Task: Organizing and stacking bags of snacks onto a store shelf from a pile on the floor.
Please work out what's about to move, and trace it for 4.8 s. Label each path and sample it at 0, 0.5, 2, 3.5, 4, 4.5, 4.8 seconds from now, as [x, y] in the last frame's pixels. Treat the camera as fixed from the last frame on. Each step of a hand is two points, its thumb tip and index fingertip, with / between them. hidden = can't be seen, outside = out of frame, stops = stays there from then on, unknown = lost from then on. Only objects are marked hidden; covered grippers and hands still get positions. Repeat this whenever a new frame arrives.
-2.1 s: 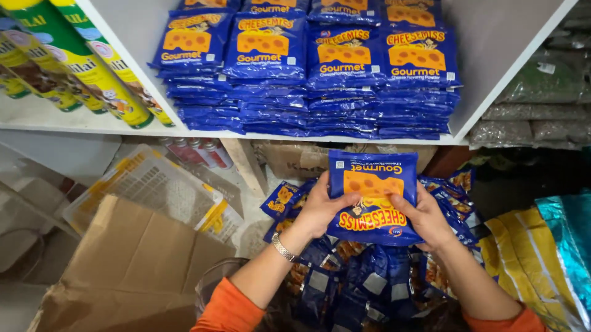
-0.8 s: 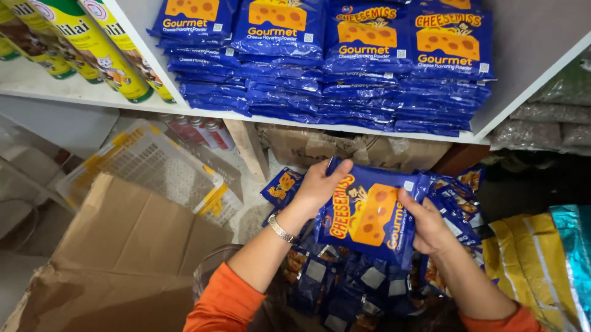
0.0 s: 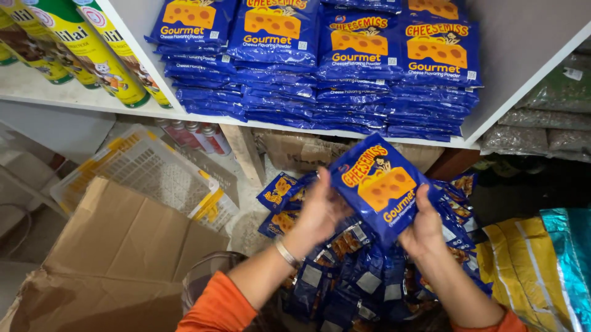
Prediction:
blue Cheesemiss cheese powder bag: [383, 188] [364, 203] [386, 52] hidden hidden [365, 27] [365, 27]
left hand: [325, 170]/[342, 172] [345, 188]/[350, 182] [349, 52]/[339, 18] unknown
right hand: [422, 185]/[391, 179] [418, 180]/[381, 188] [415, 54]/[440, 19] [407, 160]/[404, 161] [325, 303]/[318, 296] [309, 289]/[306, 282] [328, 241]/[336, 217]

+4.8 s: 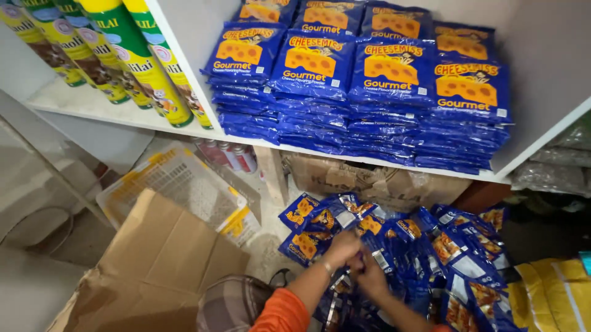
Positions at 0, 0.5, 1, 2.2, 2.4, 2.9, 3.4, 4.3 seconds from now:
blue Cheesemiss cheese powder bag: [358, 260] [400, 223] [396, 240] [392, 265] [393, 267] [392, 268] [400, 257] [403, 227]
left hand: [358, 253]/[359, 248] [377, 214]/[365, 197] [381, 234]/[384, 219] [370, 216]/[370, 218] [369, 217]/[372, 217] [372, 221]/[381, 217] [386, 237]/[389, 223] [382, 247]/[373, 201]
right hand: [350, 269]/[360, 245] [419, 236]/[405, 231] [410, 267]/[423, 220] [425, 232]/[417, 222] [436, 228]/[429, 210] [430, 237]/[423, 215] [431, 230]/[424, 218] [418, 254]/[425, 212]

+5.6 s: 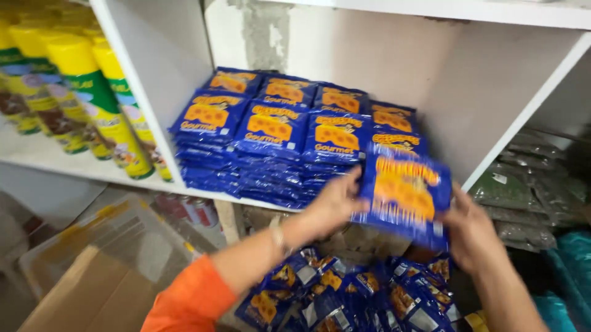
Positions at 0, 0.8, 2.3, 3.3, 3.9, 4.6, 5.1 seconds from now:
blue Cheesemiss cheese powder bag: [404, 194] [392, 115] hidden [388, 122] stops
blue Cheesemiss cheese powder bag: hidden hidden hidden [339, 321] [355, 278] [358, 275] [360, 259]
left hand: [370, 206]/[366, 167] [372, 136]/[381, 121] [350, 240]/[355, 220] outside/[338, 319] [380, 323]/[373, 268] [327, 253]/[322, 259] [323, 250]/[331, 245]
right hand: [437, 220]/[437, 181] [415, 133]/[425, 112] [377, 230]/[375, 226] [342, 313]/[339, 308] [405, 272]/[368, 260] [401, 257]/[375, 249] [409, 258]/[382, 247]

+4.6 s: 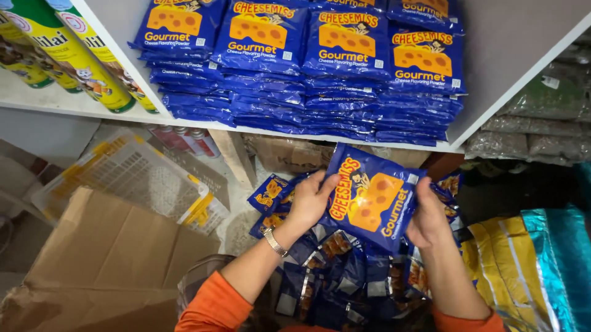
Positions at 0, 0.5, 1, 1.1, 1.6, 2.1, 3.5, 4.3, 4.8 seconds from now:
blue Cheesemiss cheese powder bag: [372, 198] [378, 182] [353, 196] [353, 196] [346, 196] [364, 195] [469, 113] [449, 19] [461, 32]
left hand: [339, 178]/[332, 183] [334, 176]/[343, 169] [324, 170]/[331, 170] [323, 170]/[331, 171] [307, 160]/[309, 169] [342, 177]/[320, 142] [384, 104]/[389, 78] [397, 39]/[394, 37] [403, 73]/[387, 48]
right hand: [424, 179]/[392, 170] [432, 179]/[401, 168] [379, 199]/[377, 178] [380, 199]/[379, 177] [369, 206]/[373, 188] [391, 195]/[421, 164] [451, 131]/[472, 93] [445, 43]/[466, 21] [404, 69]/[428, 44]

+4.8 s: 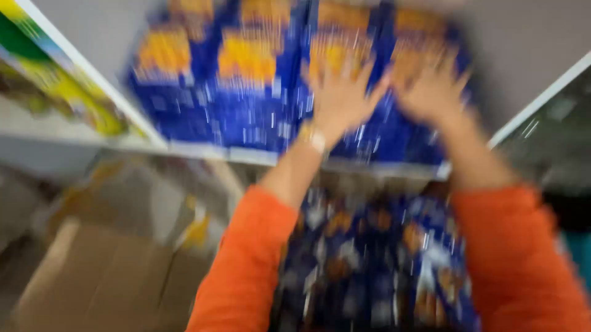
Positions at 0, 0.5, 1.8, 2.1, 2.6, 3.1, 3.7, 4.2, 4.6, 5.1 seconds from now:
blue Cheesemiss cheese powder bag: hidden hidden [326, 243] [366, 232] [370, 212] [367, 194] [360, 197] [354, 205] [349, 203] [348, 200]

